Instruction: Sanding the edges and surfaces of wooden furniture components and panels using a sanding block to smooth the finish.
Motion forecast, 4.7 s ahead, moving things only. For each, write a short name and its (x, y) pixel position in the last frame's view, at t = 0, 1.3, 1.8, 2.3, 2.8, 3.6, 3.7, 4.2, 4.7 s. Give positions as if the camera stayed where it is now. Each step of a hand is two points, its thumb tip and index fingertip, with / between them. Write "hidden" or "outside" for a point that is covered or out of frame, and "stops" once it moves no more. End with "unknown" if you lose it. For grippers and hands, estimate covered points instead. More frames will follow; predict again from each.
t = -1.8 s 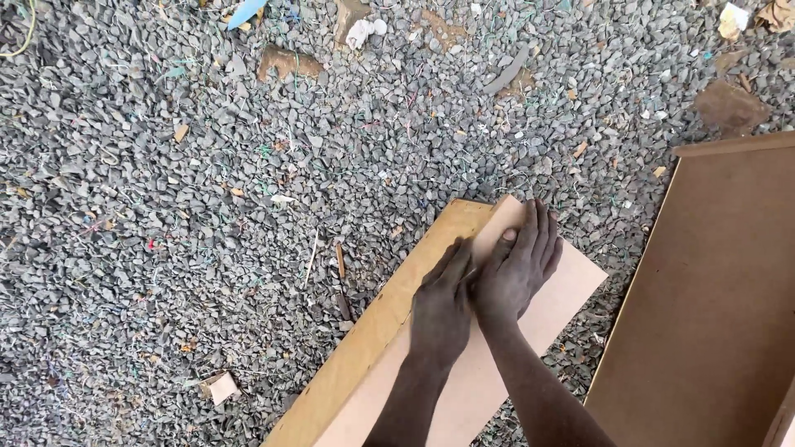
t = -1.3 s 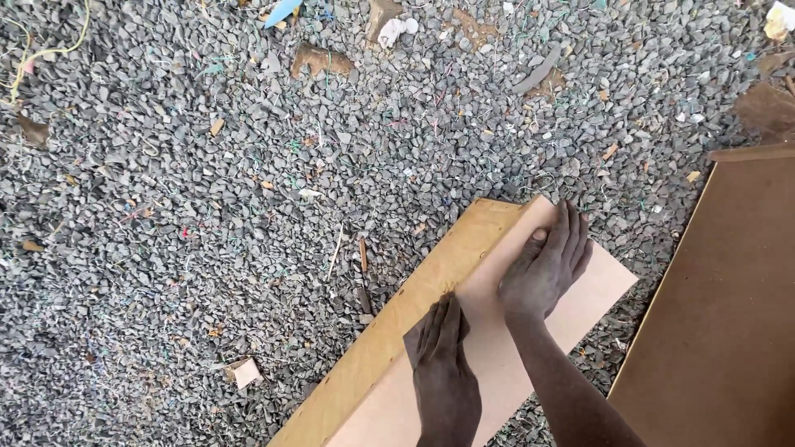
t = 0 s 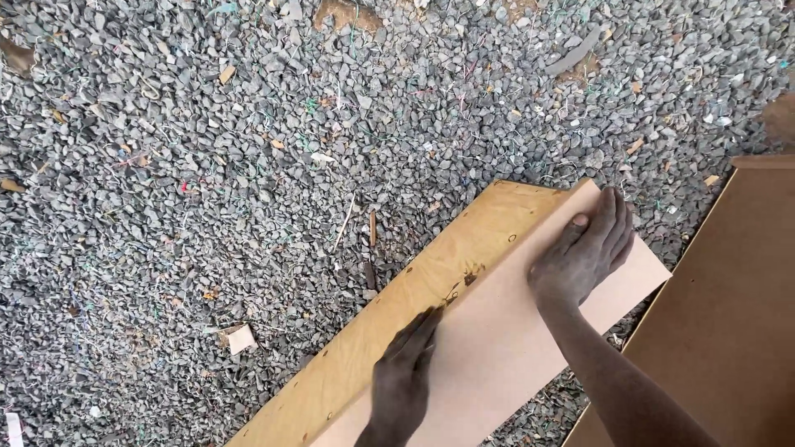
dark folded sandpaper piece: (425, 328) (582, 195) (527, 235) (475, 273) (355, 394) (335, 416) (323, 428) (463, 297) (528, 251)
left hand: (435, 342)/(439, 310) (576, 204)/(587, 178) (583, 229)/(577, 192) (485, 323)/(511, 290) outside/(392, 410) (342, 438)/(334, 388) outside/(333, 409) (464, 308)/(467, 283) (544, 256)/(529, 224)
right hand: (587, 220)/(608, 194) (576, 220)/(603, 196) (599, 231)/(605, 203) (616, 245)/(622, 208) (586, 233)/(607, 197) (571, 228)/(591, 199) (568, 228)/(588, 198) (596, 226)/(591, 195) (589, 224)/(593, 194)

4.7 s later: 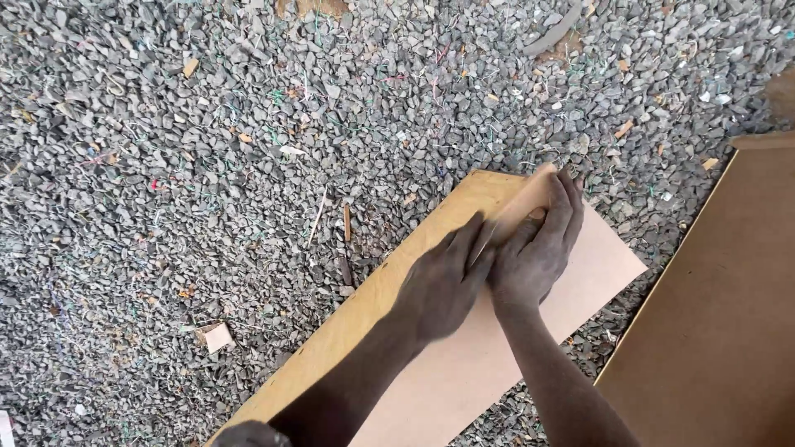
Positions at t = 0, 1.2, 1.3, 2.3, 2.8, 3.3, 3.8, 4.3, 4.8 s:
dark folded sandpaper piece: (479, 243) (495, 217) (437, 273) outside outside (320, 391) (317, 395) outside outside
left hand: (492, 248)/(484, 214) (497, 227)/(501, 191) (439, 290)/(444, 250) outside outside (324, 418)/(327, 395) (314, 417)/(320, 392) outside outside
right hand: (542, 213)/(549, 179) (552, 224)/(573, 188) (552, 224)/(575, 188) (344, 395)/(335, 362) outside (337, 332)/(350, 323) (334, 330)/(344, 311) outside outside

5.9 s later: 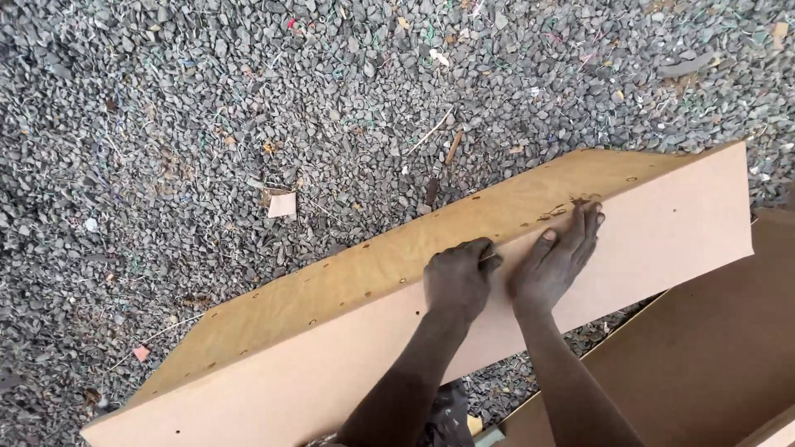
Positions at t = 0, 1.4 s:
dark folded sandpaper piece: (488, 255) (567, 202)
left hand: (486, 266)/(480, 251) (583, 203)/(567, 196)
right hand: (550, 229)/(577, 204) (750, 164)/(745, 158)

